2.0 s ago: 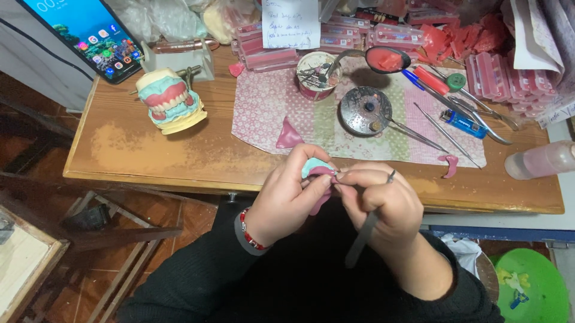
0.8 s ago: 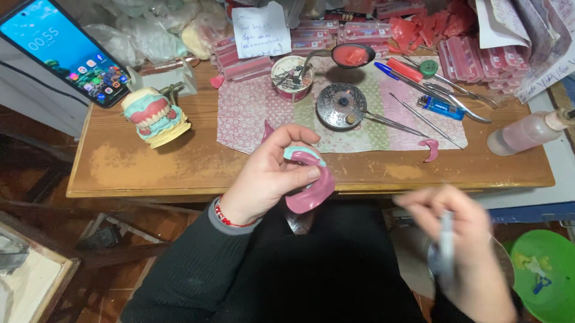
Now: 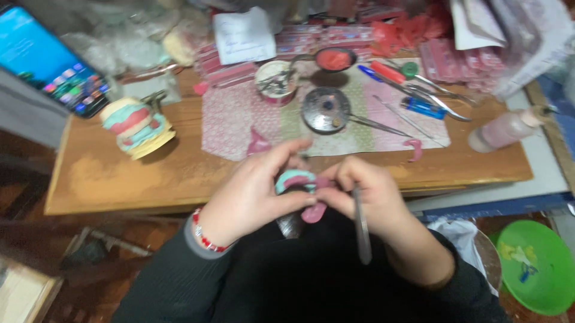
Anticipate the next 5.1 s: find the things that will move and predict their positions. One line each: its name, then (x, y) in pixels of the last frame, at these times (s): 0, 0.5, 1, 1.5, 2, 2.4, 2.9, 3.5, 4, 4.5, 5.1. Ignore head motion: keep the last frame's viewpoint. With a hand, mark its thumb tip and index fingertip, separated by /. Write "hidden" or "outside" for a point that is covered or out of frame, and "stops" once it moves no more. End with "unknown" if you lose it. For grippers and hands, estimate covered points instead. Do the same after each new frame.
light blue dental cast with pink wax: (301, 183) (300, 171) (286, 159) (278, 158) (277, 160) (277, 161) (280, 157) (312, 185) (312, 183) (300, 186) (300, 187)
metal scalpel: (361, 223) (489, 194) (487, 164) (356, 214) (355, 216) (366, 209) (393, 208) (508, 160) (436, 207) (374, 206) (361, 212)
translucent alcohol torch bottle: (503, 130) (503, 130) (486, 131) (324, 179) (322, 181) (337, 175) (367, 173) (506, 131) (484, 128) stops
left hand: (309, 198)/(307, 140) (303, 177)/(302, 166) (298, 164)/(285, 149) (289, 162)/(263, 133) (288, 164)/(256, 133) (287, 167)/(247, 131) (287, 165)/(287, 146) (321, 197)/(326, 181) (325, 194)/(317, 172) (308, 189)/(304, 173) (301, 191)/(300, 175)
right hand: (322, 193)/(351, 189) (489, 145)/(515, 171) (464, 146)/(503, 150) (318, 209)/(352, 190) (316, 208)/(350, 193) (328, 196)/(364, 187) (354, 192)/(392, 182) (485, 139)/(522, 147) (408, 190)/(386, 187) (335, 201)/(334, 193) (320, 206)/(332, 200)

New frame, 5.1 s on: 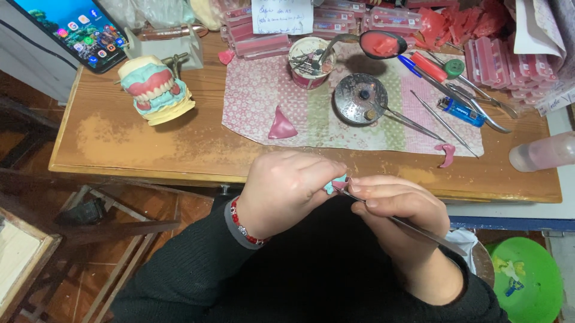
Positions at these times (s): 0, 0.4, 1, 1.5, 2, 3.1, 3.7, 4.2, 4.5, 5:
light blue dental cast with pink wax: (337, 184) (333, 187) (330, 189) (331, 190) (327, 190) (327, 183) (329, 176) (333, 193) (332, 200) (331, 200)
metal scalpel: (402, 223) (400, 216) (403, 223) (412, 218) (407, 219) (411, 231) (398, 200) (408, 197) (406, 194) (400, 195)
left hand: (337, 188)/(339, 171) (337, 189)/(339, 178) (345, 204)/(341, 181) (344, 202)/(344, 184) (340, 203)/(341, 189) (339, 198)/(341, 180) (343, 183)/(344, 163) (349, 204)/(339, 171) (349, 210)/(344, 179) (348, 212)/(348, 178)
right hand: (354, 207)/(372, 204) (352, 203)/(368, 204) (359, 210)/(376, 210) (369, 211)/(386, 209) (364, 212)/(379, 210) (368, 215)/(386, 215) (360, 184)/(378, 174) (358, 199)/(384, 186) (358, 204)/(381, 189) (351, 201)/(371, 184)

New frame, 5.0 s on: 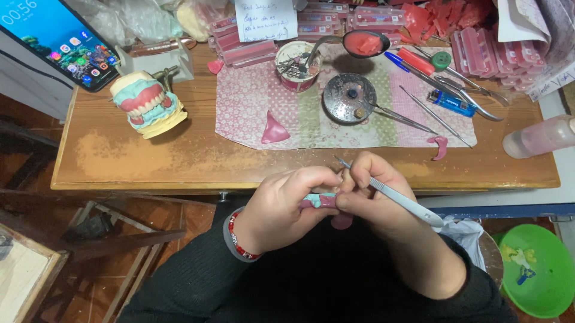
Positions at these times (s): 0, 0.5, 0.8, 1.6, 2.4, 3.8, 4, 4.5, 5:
light blue dental cast with pink wax: (321, 201) (323, 197) (315, 188) (341, 207) (327, 171) (341, 203) (349, 201) (338, 184) (334, 188)
metal scalpel: (389, 192) (377, 191) (390, 191) (420, 207) (531, 196) (521, 180) (548, 175) (467, 221) (390, 218)
translucent alcohol torch bottle: (540, 137) (540, 137) (540, 137) (540, 137) (530, 151) (525, 135) (548, 135) (530, 135) (530, 135)
left hand: (337, 212)/(333, 179) (332, 200)/(337, 175) (328, 195)/(315, 161) (332, 209)/(340, 183) (314, 166)/(310, 122) (341, 192)/(351, 181) (356, 180)/(359, 179) (339, 159)/(343, 163) (332, 160)/(337, 164)
right hand: (341, 200)/(360, 183) (328, 194)/(348, 178) (341, 187)/(360, 178) (372, 191)/(392, 191) (503, 155)/(552, 171) (495, 142)/(539, 161) (518, 148)/(564, 155) (452, 191)/(414, 193) (353, 199)/(376, 194)

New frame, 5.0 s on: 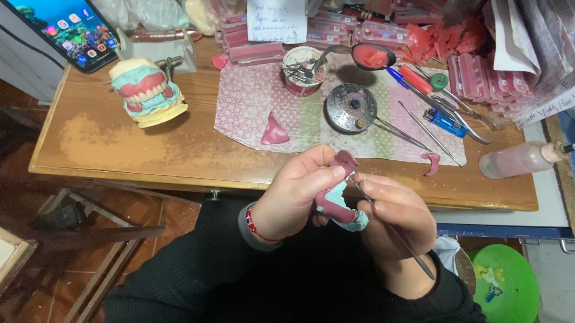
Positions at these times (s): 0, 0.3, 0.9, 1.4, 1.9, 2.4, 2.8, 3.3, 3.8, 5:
light blue dental cast with pink wax: (338, 195) (341, 197) (336, 196) (333, 198) (331, 199) (334, 198) (331, 189) (336, 180) (335, 155) (317, 167)
metal scalpel: (393, 229) (388, 228) (380, 219) (386, 225) (382, 230) (387, 228) (498, 263) (523, 195) (392, 224) (480, 214)
translucent alcohol torch bottle: (518, 160) (518, 160) (518, 160) (518, 160) (518, 160) (518, 160) (518, 160) (521, 161) (364, 187) (481, 171)
left hand: (339, 167)/(342, 172) (340, 169)/(342, 175) (332, 173)/(328, 171) (331, 172)/(337, 171) (328, 173)/(337, 173) (332, 174)/(338, 173) (339, 188)/(344, 173) (342, 191)/(338, 145) (334, 162)/(336, 112) (326, 174)/(329, 133)
right hand: (357, 207)/(381, 204) (355, 200)/(378, 203) (347, 194)/(368, 197) (355, 203)/(377, 205) (355, 207)/(374, 208) (364, 207)/(383, 208) (516, 228)/(516, 209) (499, 174)/(535, 183) (353, 211)/(396, 200) (460, 182)/(503, 195)

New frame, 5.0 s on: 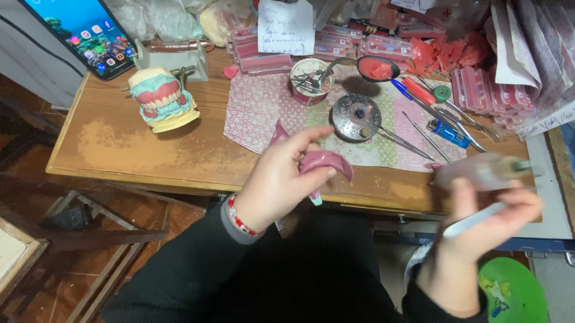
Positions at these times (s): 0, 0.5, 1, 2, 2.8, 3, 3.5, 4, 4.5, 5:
light blue dental cast with pink wax: (320, 167) (320, 177) (326, 179) (323, 185) (324, 190) (324, 189) (321, 187) (321, 183) (323, 179) (319, 175)
metal scalpel: (479, 216) (522, 191) (455, 220) (379, 220) (382, 221) (382, 222) (379, 229) (370, 236) (364, 234) (379, 223)
translucent alcohol torch bottle: (479, 174) (519, 163) (512, 159) stops
left hand: (329, 173)/(332, 134) (338, 180)/(337, 172) (340, 184)/(331, 171) (332, 189)/(328, 179) (331, 195)/(327, 184) (331, 195)/(329, 186) (330, 190)/(326, 182) (332, 187)/(327, 176) (334, 178)/(328, 168) (331, 168)/(327, 163)
right hand: (458, 185)/(501, 198) (499, 176)/(536, 183) (443, 200)/(424, 197) (347, 206)/(369, 207) (351, 208)/(370, 211) (351, 207)/(371, 213) (350, 208)/(367, 213) (343, 209)/(351, 214) (342, 205)/(349, 211) (355, 206)/(371, 213)

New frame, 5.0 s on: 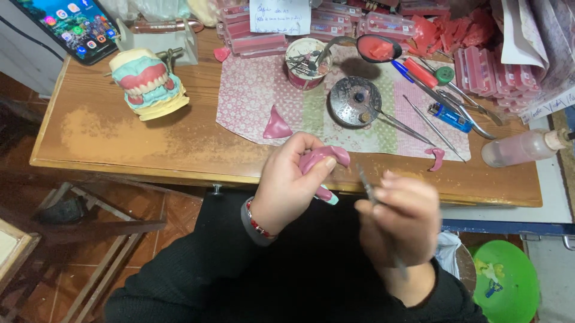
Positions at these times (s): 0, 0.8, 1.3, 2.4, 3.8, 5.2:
light blue dental cast with pink wax: (319, 168) (333, 177) (333, 188) (341, 197) (371, 200) (357, 190)
metal scalpel: (382, 220) (397, 191) (383, 206) (517, 247) (408, 221) (396, 218)
pink wax offcut: (340, 155) (358, 164) (350, 185) (445, 216) hidden hidden
left hand: (331, 160)/(327, 155) (341, 185)/(334, 168) (342, 200)/(349, 165) (337, 198)/(353, 188) (365, 203)/(375, 183) (353, 186)/(347, 177)
right hand: (356, 201)/(374, 209) (360, 173)/(390, 175) (346, 202)/(369, 191) (468, 224)/(499, 241) (371, 194)/(403, 206) (359, 193)/(392, 206)

